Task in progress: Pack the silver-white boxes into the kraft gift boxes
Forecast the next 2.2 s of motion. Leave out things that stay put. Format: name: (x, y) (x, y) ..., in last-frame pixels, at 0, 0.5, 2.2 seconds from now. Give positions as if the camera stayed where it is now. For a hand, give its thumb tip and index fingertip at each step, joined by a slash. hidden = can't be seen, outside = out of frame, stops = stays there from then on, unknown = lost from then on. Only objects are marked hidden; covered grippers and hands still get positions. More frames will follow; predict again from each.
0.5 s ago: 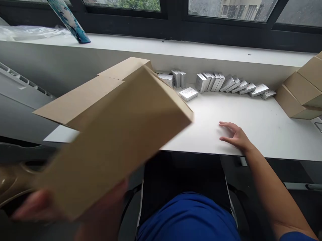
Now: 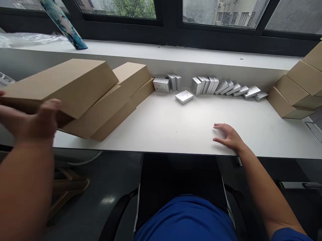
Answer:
right hand: (212, 139)/(213, 129) (209, 139)/(213, 123) (180, 100)/(178, 97)

